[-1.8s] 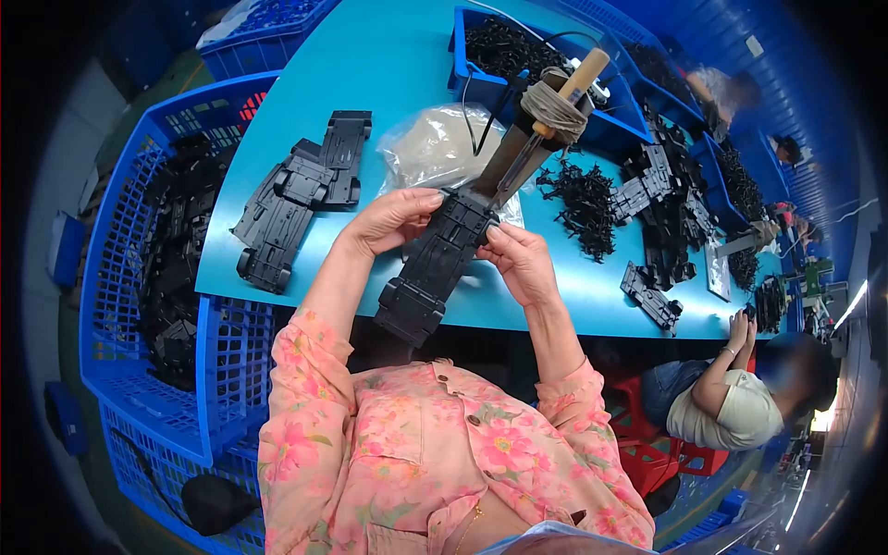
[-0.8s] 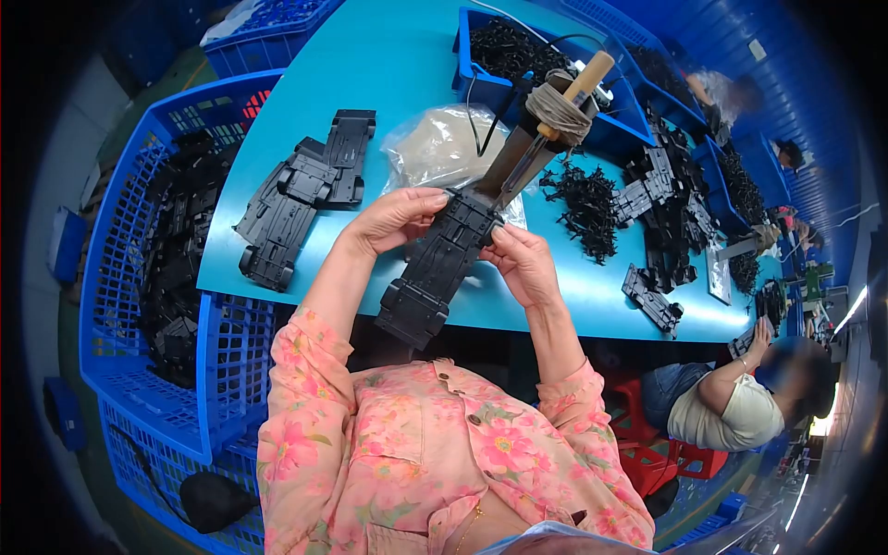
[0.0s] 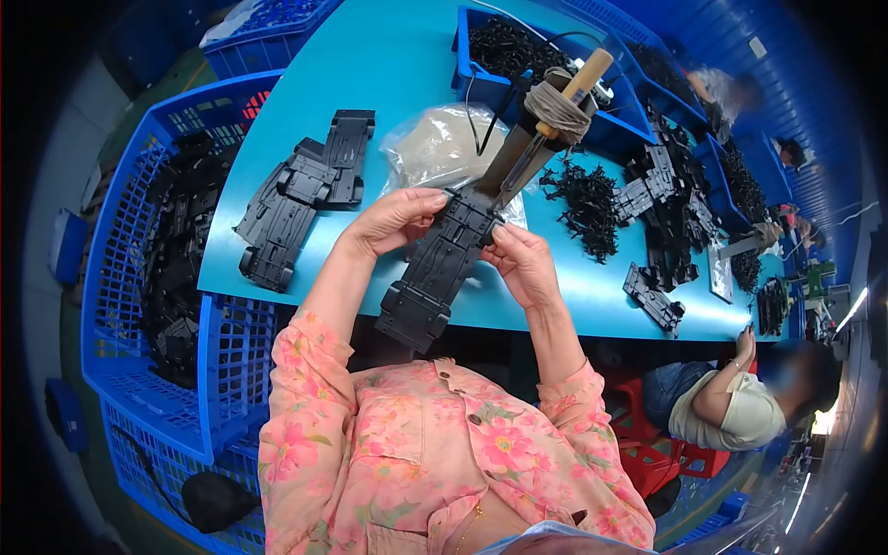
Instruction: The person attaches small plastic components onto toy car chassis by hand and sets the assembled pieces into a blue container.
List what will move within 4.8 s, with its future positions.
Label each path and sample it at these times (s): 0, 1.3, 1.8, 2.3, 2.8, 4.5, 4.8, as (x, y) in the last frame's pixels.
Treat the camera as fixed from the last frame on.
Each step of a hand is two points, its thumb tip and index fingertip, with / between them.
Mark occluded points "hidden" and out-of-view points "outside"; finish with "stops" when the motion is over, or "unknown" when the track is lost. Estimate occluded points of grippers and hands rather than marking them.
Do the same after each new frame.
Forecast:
black toy car chassis: (440, 268) (480, 264) stops
left hand: (440, 197)/(452, 202) (484, 189)/(488, 202) stops
right hand: (500, 231)/(486, 228) (543, 221)/(529, 217) stops

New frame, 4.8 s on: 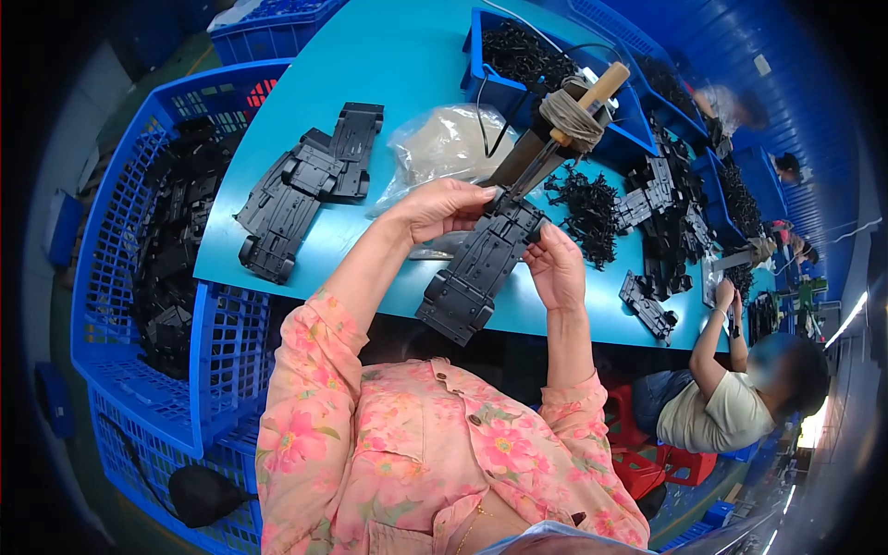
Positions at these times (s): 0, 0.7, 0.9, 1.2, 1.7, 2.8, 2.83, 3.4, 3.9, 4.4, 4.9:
black toy car chassis: (481, 265) (481, 265) (480, 265) (480, 265) (474, 265) (457, 246) stops
right hand: (550, 227)/(534, 225) (549, 226)/(533, 223) (548, 227)/(534, 225) (548, 226)/(535, 225) (538, 231)/(527, 230) (521, 213)/(505, 209) stops

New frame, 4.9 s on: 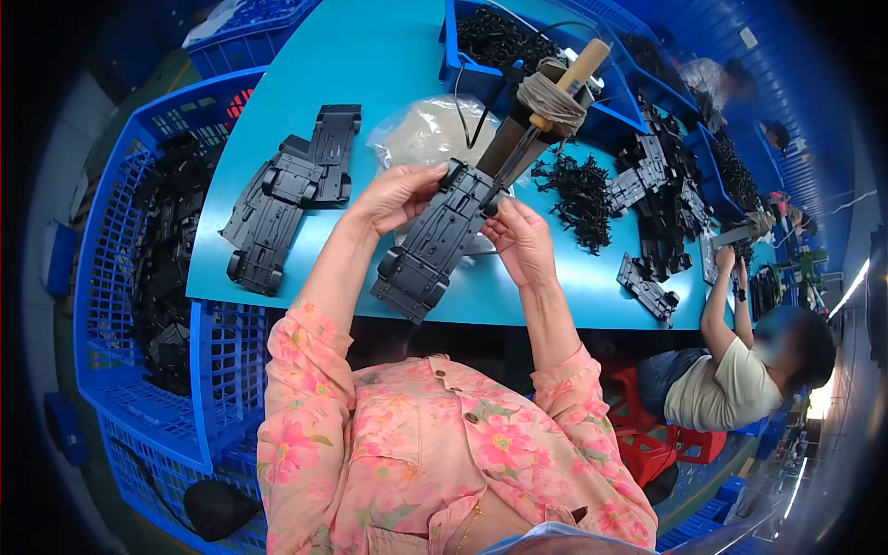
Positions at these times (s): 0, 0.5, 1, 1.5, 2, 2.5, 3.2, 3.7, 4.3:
black toy car chassis: (436, 240) (436, 240) (437, 240) (436, 241) (439, 300) (664, 194) (653, 192) stops
left hand: (441, 165)/(452, 175) (441, 166)/(450, 175) (441, 167)/(451, 175) (441, 167)/(451, 176) (421, 223)/(427, 226) (406, 250)/(410, 247) stops
right hand: (506, 202)/(491, 199) (505, 203)/(491, 200) (504, 202)/(490, 199) (505, 204)/(491, 201) (523, 259)/(513, 261) (700, 251)/(694, 239) (722, 538)/(715, 544) outside unknown

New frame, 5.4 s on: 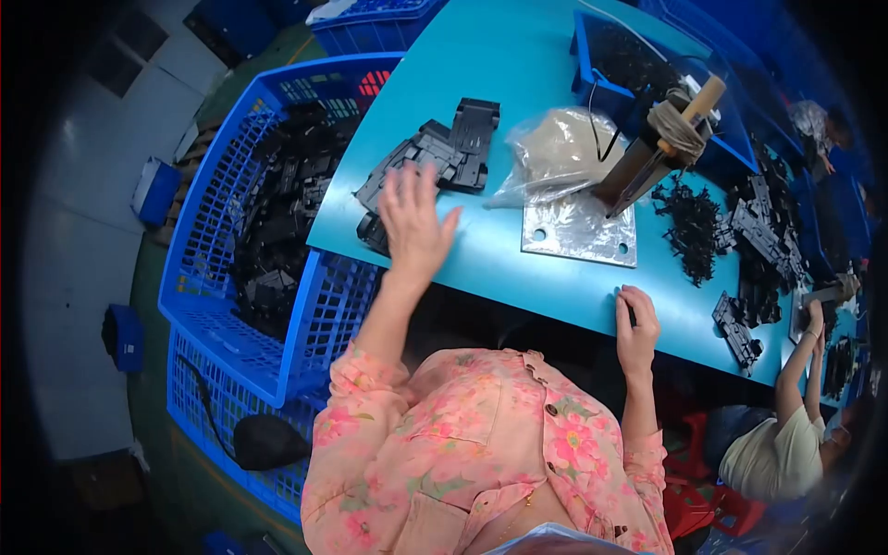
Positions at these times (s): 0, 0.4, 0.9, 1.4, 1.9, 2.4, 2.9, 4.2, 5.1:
black toy car chassis: (404, 187) (404, 183) (431, 204) (482, 224) (521, 256) (552, 314) (531, 300) (550, 314) (553, 319)
left hand: (454, 208)/(435, 171) (424, 202)/(404, 164) (390, 188)/(456, 174) (457, 211)/(502, 187) (525, 281)/(542, 215) (578, 290)/(598, 277) (543, 290)/(555, 260) (556, 268)/(573, 257) (564, 277)/(578, 261)
right hand: (623, 301)/(625, 295) (619, 300)/(620, 293) (619, 300)/(621, 293) (547, 300)/(527, 292) (577, 281)/(559, 278) (603, 278)/(591, 274) (678, 252)/(684, 246) (600, 293)/(607, 279) (591, 291)/(600, 281)

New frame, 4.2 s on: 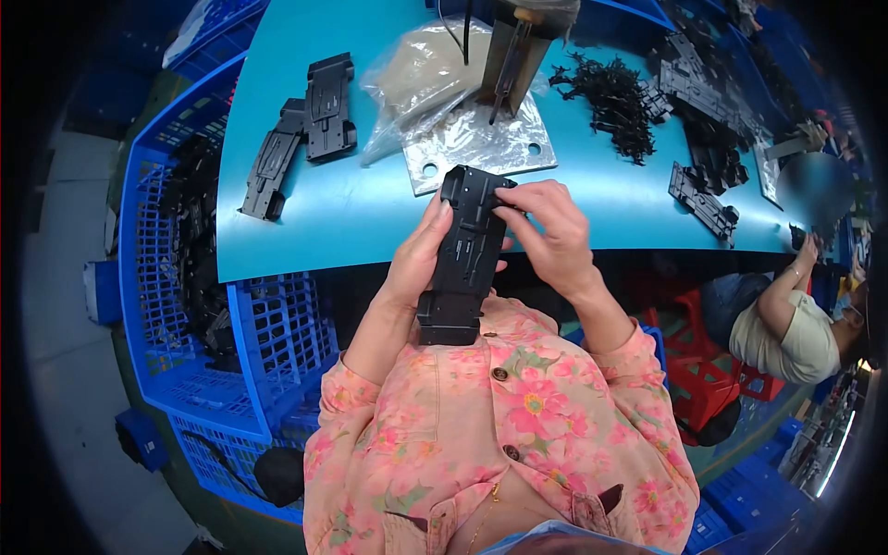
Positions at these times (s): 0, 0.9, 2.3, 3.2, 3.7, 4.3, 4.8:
black toy car chassis: (465, 255) (465, 262) (447, 275) (441, 279) (443, 200) (478, 239) (493, 242)
small black plastic component: (497, 200) (485, 201) (472, 215) (478, 217) (446, 185) hidden hidden
left hand: (444, 206)/(467, 183) (454, 213)/(472, 186) (446, 201)/(453, 194) (441, 215)/(443, 203) (465, 203)/(424, 164) (491, 213)/(471, 157) (461, 161)/(473, 169)
right hand: (509, 214)/(511, 196) (497, 215)/(499, 201) (489, 237)/(482, 212) (489, 236)/(486, 223) (471, 220)/(463, 186) (515, 174)/(494, 175) (535, 157)/(504, 162)

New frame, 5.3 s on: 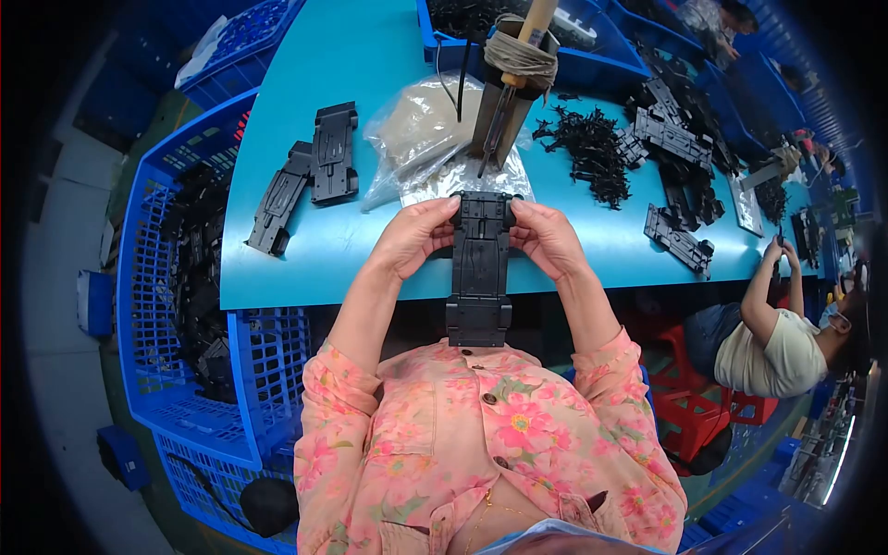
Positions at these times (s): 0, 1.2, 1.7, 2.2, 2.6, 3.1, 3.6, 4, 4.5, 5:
black toy car chassis: (480, 269) (481, 258) (480, 258) (477, 258) (478, 255) (476, 254) (475, 253) (474, 254) (475, 255) (436, 249)
left hand: (453, 200)/(464, 208) (460, 174)/(475, 186) (458, 175)/(474, 186) unknown
right hand: (519, 202)/(505, 210) (534, 190)/(518, 197) (531, 190)/(518, 198) (530, 192)/(516, 197) (529, 193)/(515, 198) (529, 196)/(514, 201) (527, 197)/(513, 201) (527, 199)/(512, 202) (526, 198)/(511, 202) (499, 195)/(488, 202)

